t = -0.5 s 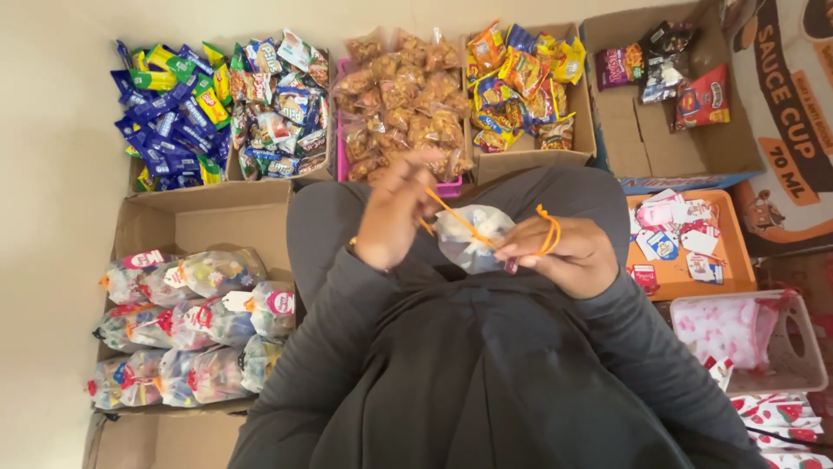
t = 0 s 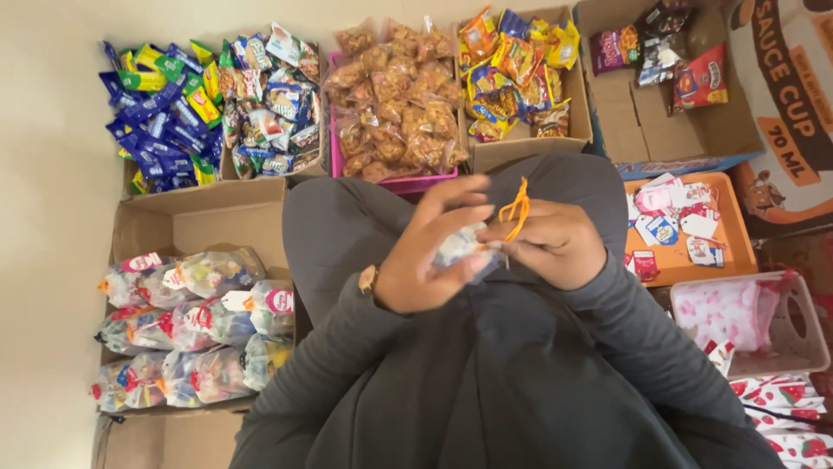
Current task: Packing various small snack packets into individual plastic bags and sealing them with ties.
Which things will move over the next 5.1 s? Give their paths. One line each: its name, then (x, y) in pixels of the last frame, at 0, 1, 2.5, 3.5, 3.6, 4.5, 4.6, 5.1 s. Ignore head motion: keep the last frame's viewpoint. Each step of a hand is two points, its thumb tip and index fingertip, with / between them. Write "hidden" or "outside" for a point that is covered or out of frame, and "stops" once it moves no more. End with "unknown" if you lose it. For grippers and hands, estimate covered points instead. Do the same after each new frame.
filled snack bag with orange drawstring and red birthday tag: (465, 251) (439, 242) (247, 263) hidden hidden (258, 265) stops
empty pink-patterned drawstring bag: (724, 317) (724, 317) (724, 317) (755, 316) (756, 312) (815, 300) outside (802, 61)
left hand: (483, 263)/(493, 217) (438, 229)/(443, 189) (252, 260)/(235, 244) (320, 201)/(305, 195) (317, 201)/(302, 193) (352, 210)/(334, 190) (384, 207)/(371, 184) (558, 193)/(578, 156)
right hand: (497, 248)/(493, 243) (511, 247)/(493, 193) (706, 242)/(719, 229) (726, 331)/(744, 338) (715, 334)/(750, 336) (831, 311)/outside outside (734, 197)/(725, 180)

